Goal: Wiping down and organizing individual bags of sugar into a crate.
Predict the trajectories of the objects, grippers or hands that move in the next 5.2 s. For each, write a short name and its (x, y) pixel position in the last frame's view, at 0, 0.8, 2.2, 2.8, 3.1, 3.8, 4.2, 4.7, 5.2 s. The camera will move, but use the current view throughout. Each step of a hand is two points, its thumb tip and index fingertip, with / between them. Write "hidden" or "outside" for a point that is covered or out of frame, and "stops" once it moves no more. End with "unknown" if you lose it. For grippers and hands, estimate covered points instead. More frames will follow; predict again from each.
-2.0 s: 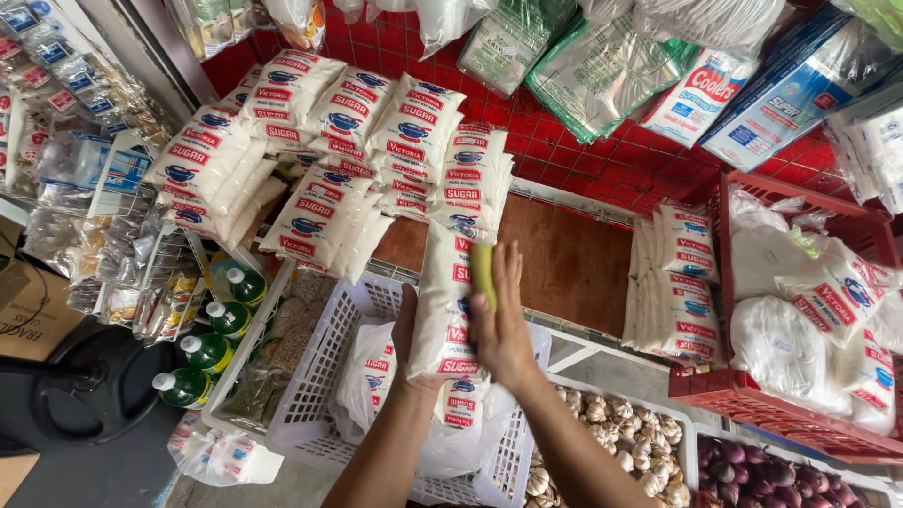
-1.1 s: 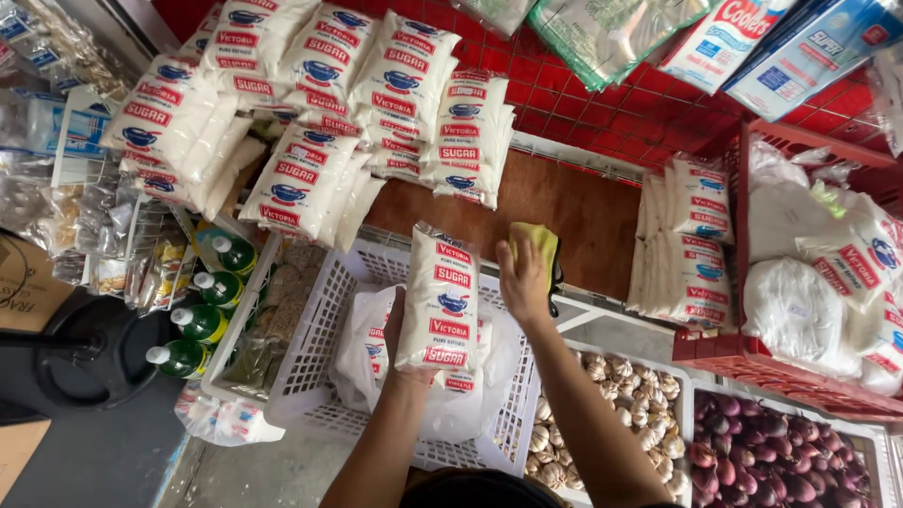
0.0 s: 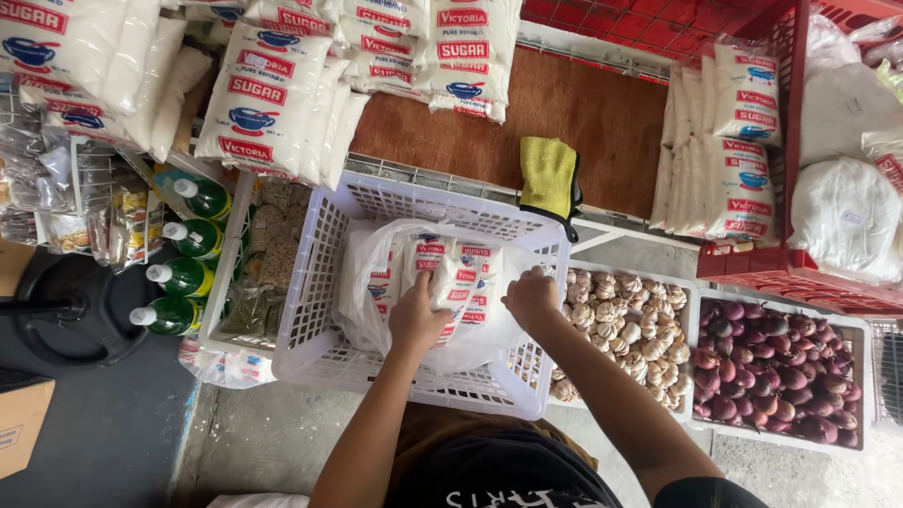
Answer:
yellow cleaning cloth with black trim: (549, 178) (549, 178) (549, 178) (549, 178) (549, 178) (549, 178) (549, 178) (551, 192) (539, 145)
Victoria sugar bag: (442, 279) (487, 282) stops
Victoria sugar bag: (260, 96) (260, 96) (260, 96) (260, 96) (260, 96) (260, 96) (260, 96) (284, 104) (386, 176)
white plastic carrier bag: (435, 296) (446, 292) (441, 304) (435, 303) (436, 316) stops
left hand: (451, 312)/(430, 269) (488, 294)/(464, 265) (367, 252)/(378, 242) (341, 255)/(349, 222) (366, 270)/(364, 236) (359, 280)/(338, 255) (313, 137)/(227, 55) (321, 139)/(263, 40) (301, 154)/(425, 111)
right hand: (501, 303)/(519, 301) (552, 269)/(540, 262) (562, 260)/(558, 248) (585, 263)/(581, 251) (552, 287)/(542, 269) (514, 237)/(517, 207) (412, 222)/(413, 195) (532, 161)/(540, 143) (544, 162)/(540, 122)

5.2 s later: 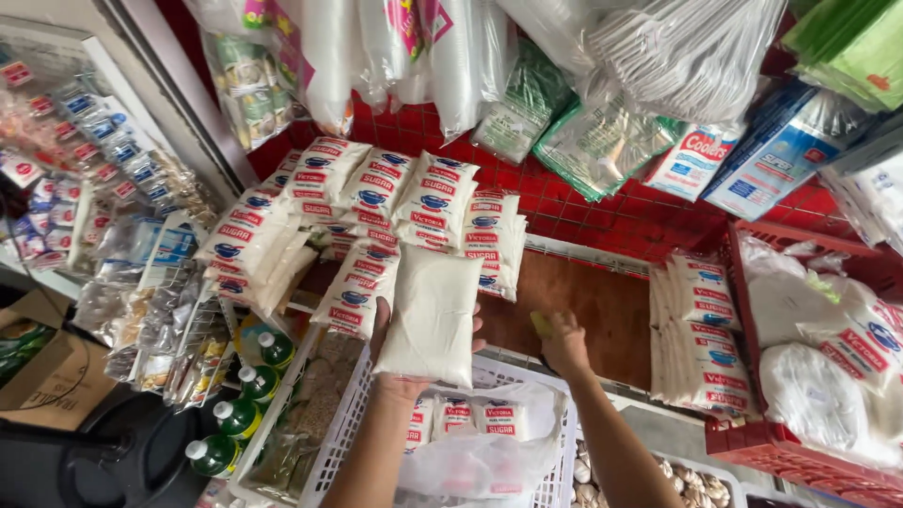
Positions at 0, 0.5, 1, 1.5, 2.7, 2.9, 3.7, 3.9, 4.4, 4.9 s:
yellow cleaning cloth with black trim: (545, 327) (459, 363) (520, 275) (540, 343) (487, 293) (449, 338) (513, 365) (517, 372) (563, 343) (573, 361)
Victoria sugar bag: (430, 316) (475, 309) (489, 340) (512, 333) (479, 369) (453, 370) (476, 376) (483, 384) (474, 386) (482, 359)
left hand: (387, 299)/(456, 285) (424, 308)/(471, 291) (450, 318)/(490, 298) (483, 325)/(486, 273) (448, 355)/(495, 347) (420, 349)/(467, 326) (443, 353)/(489, 341) (468, 353)/(480, 332) (479, 389)/(465, 356) (488, 376)/(465, 337)
right hand: (548, 339)/(543, 310) (455, 389)/(439, 338) (518, 278)/(527, 245) (519, 337)/(514, 310) (506, 306)/(490, 271) (450, 373)/(447, 319) (516, 345)/(519, 313) (523, 350)/(517, 330) (556, 337)/(577, 312) (506, 344)/(485, 338)

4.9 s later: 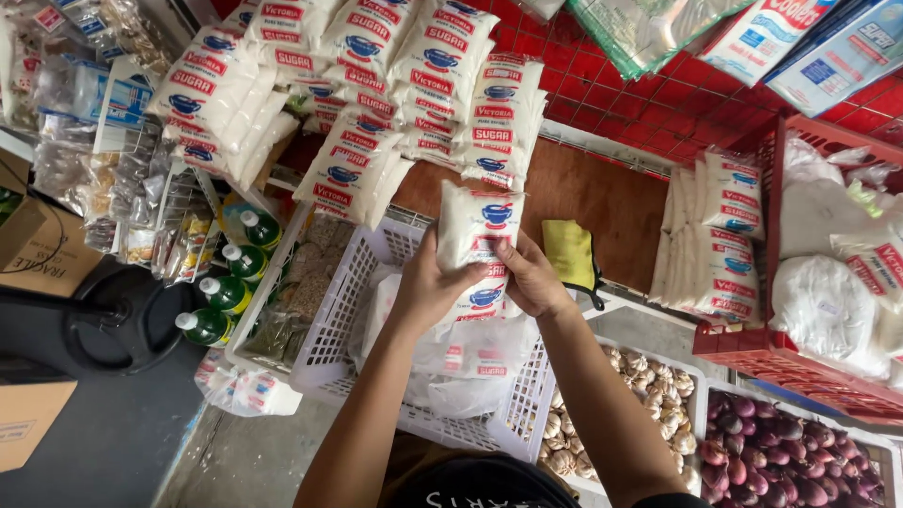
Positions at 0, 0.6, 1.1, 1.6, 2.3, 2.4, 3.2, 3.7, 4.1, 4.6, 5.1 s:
yellow cleaning cloth with black trim: (570, 255) (570, 255) (570, 255) (570, 255) (570, 255) (570, 255) (570, 255) (570, 255) (570, 255) (558, 239) (483, 302)
Victoria sugar bag: (480, 248) (532, 231) (447, 308) (447, 326) (456, 331) (456, 331) (452, 338) stops
Victoria sugar bag: (348, 164) (348, 164) (348, 164) (348, 164) (348, 164) (348, 164) (348, 164) (361, 155) (363, 167) (422, 216) (503, 237)
white plastic carrier bag: (451, 353) (455, 333) (464, 325) (446, 319) (452, 321) (450, 324) (449, 348) stops
left hand: (486, 268)/(462, 224) (445, 296)/(429, 284) (413, 296)/(410, 272) (412, 301)/(411, 273) (409, 303)/(407, 276) (407, 301)/(406, 272) (412, 254)/(383, 216) (399, 194)/(359, 123) (381, 194)/(358, 127) (355, 199)/(437, 179) (433, 229)/(486, 220)
right hand: (508, 233)/(484, 226) (537, 240)/(546, 216) (447, 329)/(448, 297) (425, 306)/(426, 303) (408, 326)/(428, 314) (411, 333)/(437, 318) (446, 257)/(443, 236) (476, 226)/(476, 209) (570, 229)/(578, 211) (551, 251)/(560, 215) (476, 358)/(439, 334)

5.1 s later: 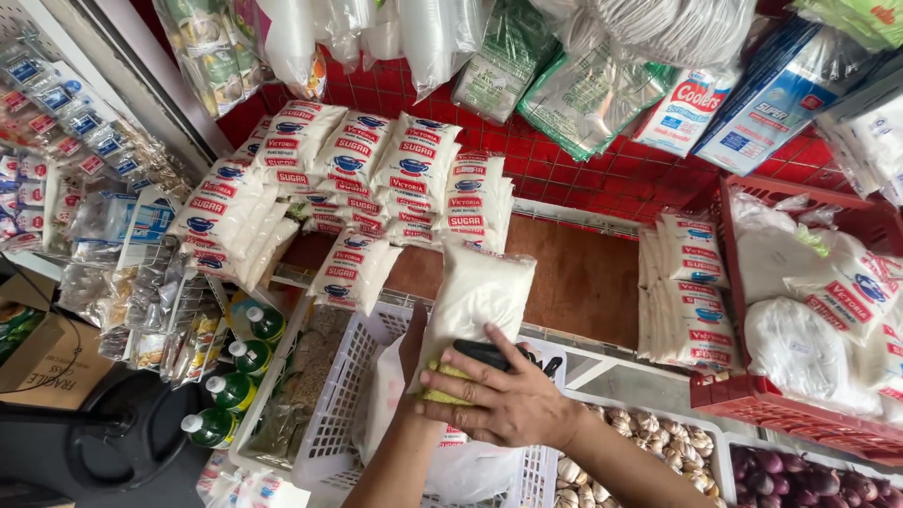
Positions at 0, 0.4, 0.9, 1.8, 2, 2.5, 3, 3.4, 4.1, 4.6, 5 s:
yellow cleaning cloth with black trim: (460, 374) (474, 273) (504, 323) (482, 346) (433, 399) (458, 276) (461, 383) (551, 296) (551, 312) stops
Victoria sugar bag: (477, 313) (475, 344) (486, 316) (448, 336) (454, 328) (454, 350) (439, 328) (427, 337) (491, 349) (524, 321) (501, 332)
white plastic carrier bag: (444, 430) (444, 430) (444, 430) (444, 430) (444, 430) (444, 430) (444, 430) (444, 430) (444, 430) (453, 401) (449, 398)
left hand: (417, 311)/(463, 299) (437, 313)/(474, 298) (456, 310)/(467, 260) (387, 329)/(445, 294) (394, 327)/(452, 307) (406, 337)/(450, 319) (386, 332)/(431, 303) (370, 338)/(409, 298) (458, 325)/(492, 316) (479, 366)/(464, 350) (447, 358)/(434, 338)
right hand: (457, 428)/(419, 407) (478, 292)/(458, 250) (503, 330)/(507, 292) (474, 371)/(499, 307) (420, 442)/(416, 388) (460, 288)/(460, 251) (456, 413)/(438, 390) (546, 319)/(548, 291) (525, 325)/(495, 320) (533, 331)/(551, 304) (498, 355)/(526, 336)

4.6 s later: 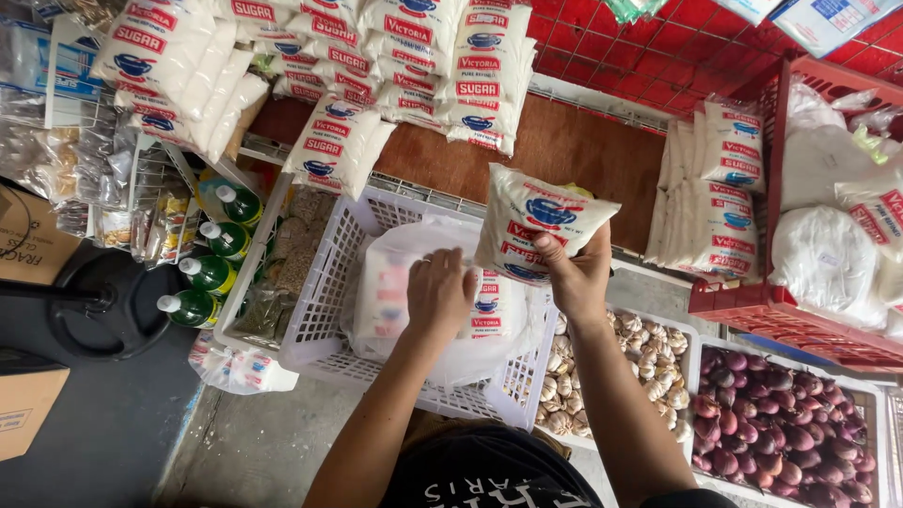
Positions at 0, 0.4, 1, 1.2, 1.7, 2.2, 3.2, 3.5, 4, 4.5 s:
Victoria sugar bag: (539, 226) (506, 235) (453, 292) (451, 293) (439, 299) (442, 300) (440, 290) stops
left hand: (474, 270)/(459, 251) (438, 259)/(424, 236) (419, 295)/(413, 263) (407, 296)/(403, 264) (402, 301)/(399, 269) (409, 296)/(404, 264) (395, 260)/(370, 239) (351, 203)/(297, 162) (354, 143)/(303, 124) (360, 165)/(306, 148)
right hand: (545, 237)/(568, 206) (499, 260)/(532, 240) (453, 279)/(464, 274) (455, 277)/(457, 277) (436, 284)/(440, 283) (435, 308)/(460, 274) (427, 248)/(418, 223) (367, 200)/(358, 176) (394, 201)/(390, 182) (518, 185)/(517, 172)

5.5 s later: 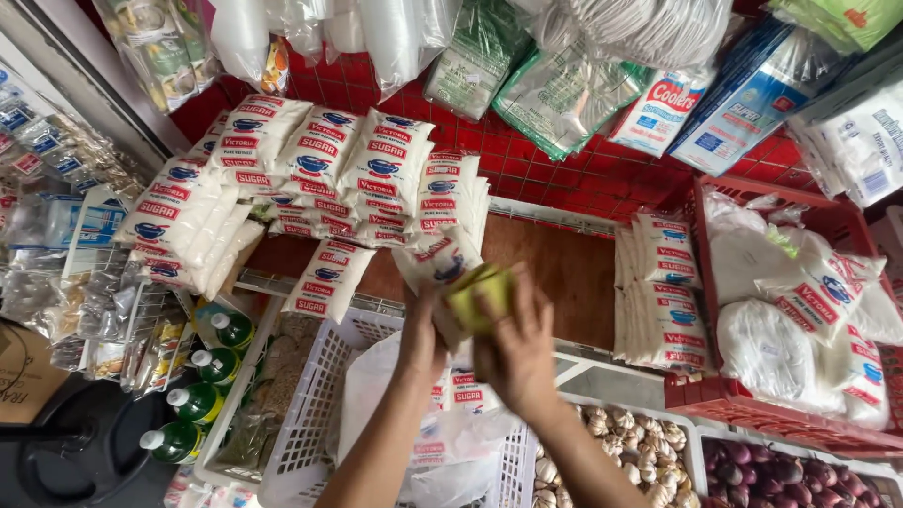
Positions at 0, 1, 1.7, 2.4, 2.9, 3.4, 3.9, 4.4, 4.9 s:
yellow cleaning cloth with black trim: (480, 298) (551, 343) (439, 365) (516, 317) (549, 296) (559, 317) stops
Victoria sugar bag: (443, 278) (494, 307) (469, 302) (466, 335) (431, 321) (467, 305) (490, 328) (461, 344) (468, 384)
left hand: (426, 285)/(426, 264) (449, 284)/(453, 252) (403, 308)/(470, 292) (452, 344)/(472, 295) (402, 329)/(435, 287) (466, 332)/(433, 274) (477, 368)/(465, 302) (466, 368)/(440, 334) (471, 409)/(454, 377)
right hand: (488, 335)/(491, 285) (542, 301)/(502, 284) (440, 410)/(435, 356) (520, 334)/(514, 284) (545, 298)/(550, 271) (483, 340)/(488, 293) (501, 363)/(501, 314) (500, 360)/(507, 352) (525, 367)/(514, 355)

